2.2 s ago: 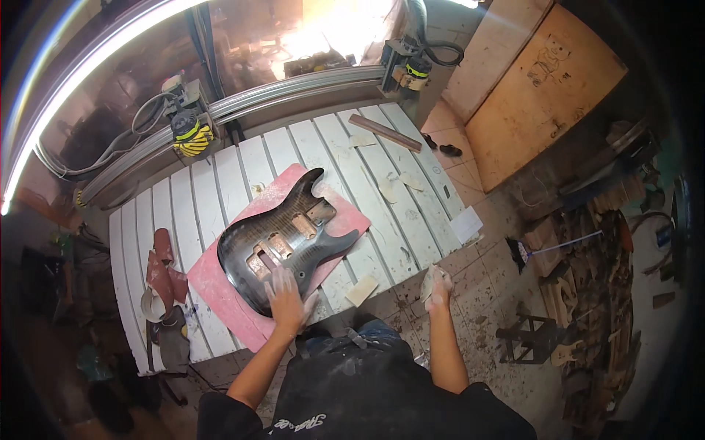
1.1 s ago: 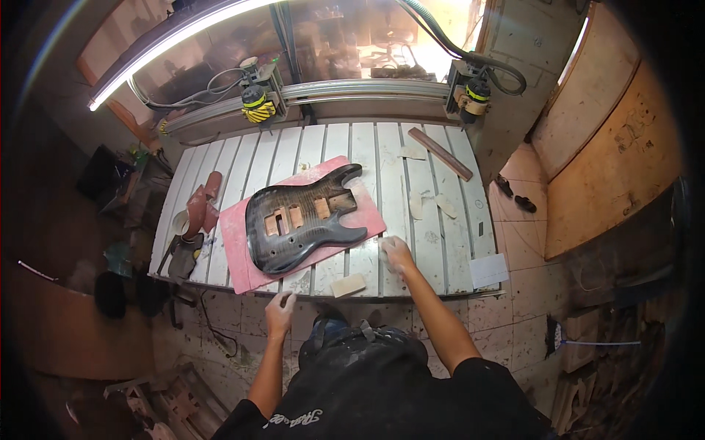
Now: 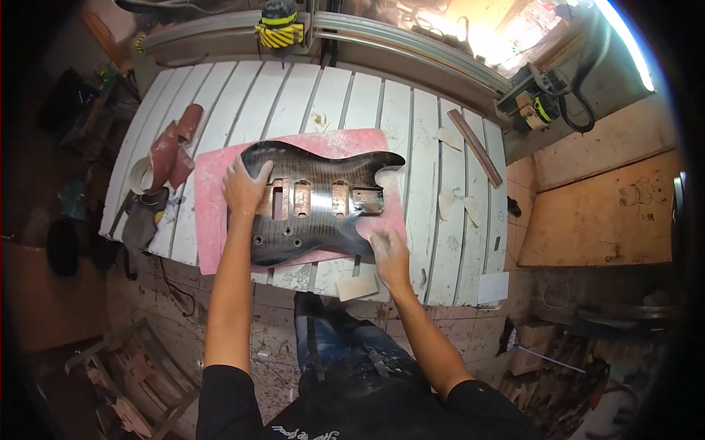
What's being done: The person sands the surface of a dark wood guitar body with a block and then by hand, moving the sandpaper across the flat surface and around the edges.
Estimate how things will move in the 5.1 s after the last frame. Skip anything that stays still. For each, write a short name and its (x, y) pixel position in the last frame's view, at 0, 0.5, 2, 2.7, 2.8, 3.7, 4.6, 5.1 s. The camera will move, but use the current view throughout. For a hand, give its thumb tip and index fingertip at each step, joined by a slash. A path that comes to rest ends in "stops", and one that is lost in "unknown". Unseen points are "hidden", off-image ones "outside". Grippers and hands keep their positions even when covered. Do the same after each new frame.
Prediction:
pale sanding block: (357, 287) (357, 287) (357, 287) (357, 287) (357, 287) (337, 284) (337, 290) (317, 316)
small piece of sandpaper: (379, 236) (386, 216) (413, 247) (393, 263) (380, 272) (322, 275) (337, 293) (316, 300)
left hand: (269, 166)/(237, 159) (284, 181)/(245, 174) (300, 189)/(265, 171) (303, 272)/(274, 248) (295, 270)/(267, 252) (303, 278)/(302, 276) (327, 293)/(327, 284) (310, 295)/(307, 282)
right hand: (370, 236)/(376, 232) (372, 218)/(381, 219) (409, 250)/(408, 244) (391, 266)/(388, 259) (379, 272)/(377, 263) (329, 295)/(339, 271) (335, 301)/(336, 283) (311, 316)/(313, 295)

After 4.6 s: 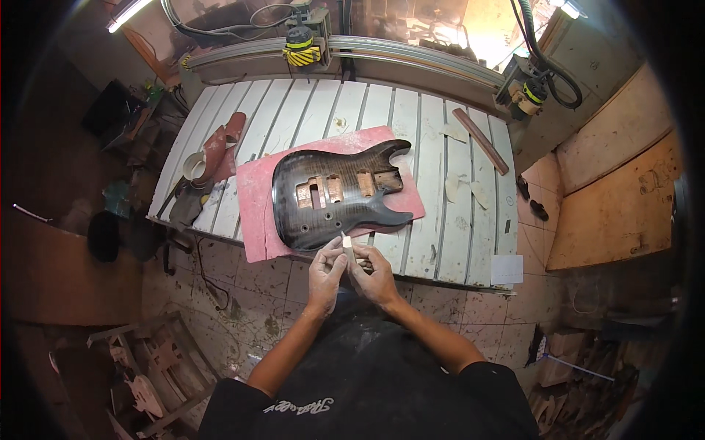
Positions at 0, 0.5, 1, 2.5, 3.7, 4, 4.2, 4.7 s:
pale sanding block: (349, 252) (331, 278) (327, 254) (361, 237) (354, 240) (369, 229) (335, 252) (337, 249)
small piece of sandpaper: (350, 257) (333, 266) (328, 249) (362, 239) (355, 243) (369, 231) (336, 254) (339, 251)
left hand: (341, 255)/(342, 249) (328, 259)/(327, 251) (324, 249)/(322, 245) (339, 165)/(323, 152) stops
right hand: (349, 265)/(350, 249) (327, 279)/(331, 262) (321, 263)/(329, 248) (346, 250)/(344, 239) (342, 250)/(342, 238) (355, 242)/(354, 232) (331, 259)/(330, 247) (335, 256)/(333, 245)

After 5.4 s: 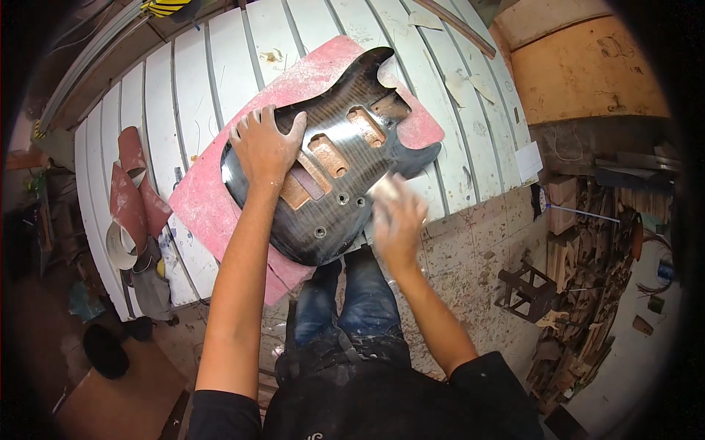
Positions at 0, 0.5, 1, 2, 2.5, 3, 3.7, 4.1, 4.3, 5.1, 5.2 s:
pale sanding block: (384, 190) (367, 221) (353, 249) (376, 214) (380, 212) (355, 249) (374, 224) (365, 237) (362, 241) (370, 226) (383, 206)
small piece of sandpaper: (388, 194) (370, 224) (356, 251) (380, 217) (383, 216) (359, 251) (377, 227) (368, 240) (366, 244) (373, 229) (387, 209)
right hand: (376, 212)/(370, 198) (360, 239)/(353, 227) (353, 256)/(346, 244) (367, 234)/(361, 220) (368, 235)/(363, 222) (355, 259)/(348, 246) (363, 244)/(359, 232) (359, 256)/(354, 243) (361, 252)/(354, 240) (363, 242)/(357, 231) (374, 223)/(369, 210)

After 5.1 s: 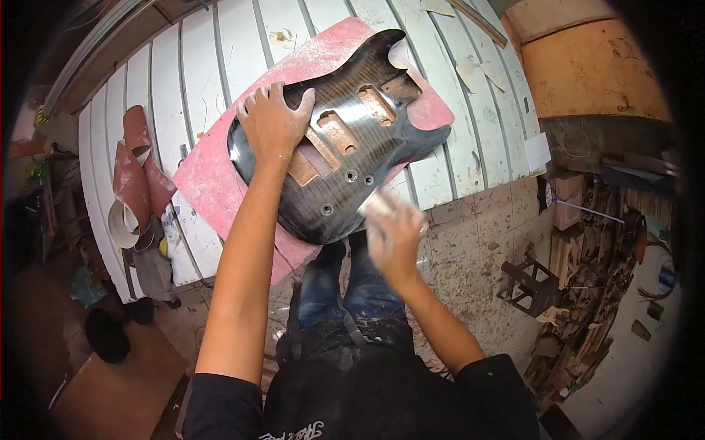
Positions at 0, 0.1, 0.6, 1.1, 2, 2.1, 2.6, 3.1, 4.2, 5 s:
pale sanding block: (377, 206) (391, 186) (376, 210) (363, 233) (367, 217) (384, 181) (412, 154) (415, 152) (346, 235) (483, 220)
small piece of sandpaper: (380, 209) (394, 190) (379, 214) (366, 235) (370, 219) (388, 185) (415, 158) (418, 156) (349, 237) (483, 220)
right hand: (369, 223)/(364, 211) (381, 203)/(377, 190) (369, 229)/(364, 216) (358, 247)/(352, 235) (363, 233)/(354, 221) (378, 202)/(373, 188) (397, 174)/(395, 163) (403, 169)/(402, 155) (343, 247)/(336, 237) (476, 217)/(483, 212)

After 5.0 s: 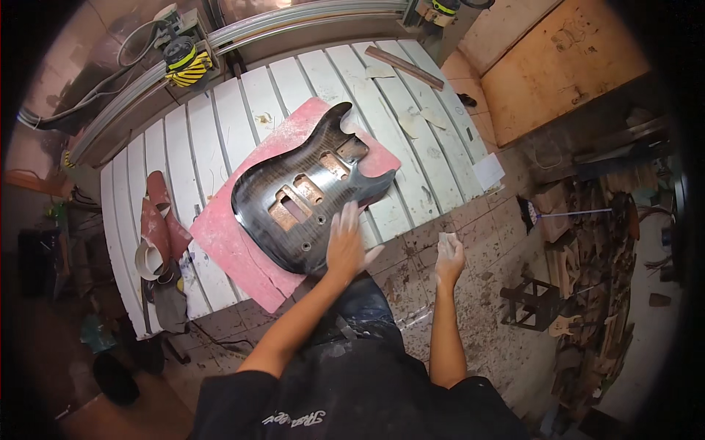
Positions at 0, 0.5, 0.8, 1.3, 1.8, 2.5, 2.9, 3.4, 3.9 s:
dark wood guitar body: (310, 192) (310, 192) (306, 193) (295, 169) (292, 172) (306, 165) stops
pale sanding block: (448, 243) (406, 227) (401, 189) (373, 139) (350, 155) (376, 179) (382, 184) (382, 176) (374, 153)
small piece of sandpaper: (448, 243) (406, 219) (403, 182) (374, 132) (350, 148) (379, 180) (384, 185) (384, 177) (377, 153)
left hand: (380, 247)/(356, 209) (325, 280)/(302, 246) (302, 273)/(264, 251) (305, 271)/(273, 249) (255, 194)/(224, 196) (293, 162)/(260, 153) (296, 162)/(261, 152) (311, 157)/(260, 145) (332, 154)/(292, 132)
right hand: (441, 242)/(448, 237) (408, 219)/(411, 210) (412, 173)/(403, 170) (377, 119)/(373, 120) (354, 132)/(346, 132) (374, 190)/(368, 181) (380, 196)/(373, 187) (383, 186)/(375, 180) (381, 164)/(371, 156)

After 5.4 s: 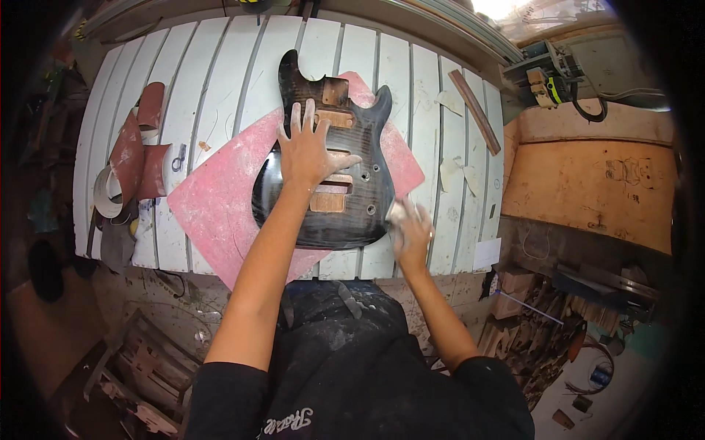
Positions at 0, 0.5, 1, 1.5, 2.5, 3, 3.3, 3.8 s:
pale sanding block: (398, 213) (399, 183) (395, 205) (395, 225) (400, 196) (397, 193) (397, 198) (395, 179)
small piece of sandpaper: (400, 216) (401, 185) (397, 207) (397, 228) (402, 198) (399, 195) (399, 200) (396, 182)
right hand: (398, 225)/(392, 217) (398, 204)/(394, 197) (397, 217)/(393, 210) (393, 230)/(390, 226) (396, 212)/(389, 202) (396, 211)/(393, 203) (394, 212)/(390, 205) (393, 198)/(388, 191)

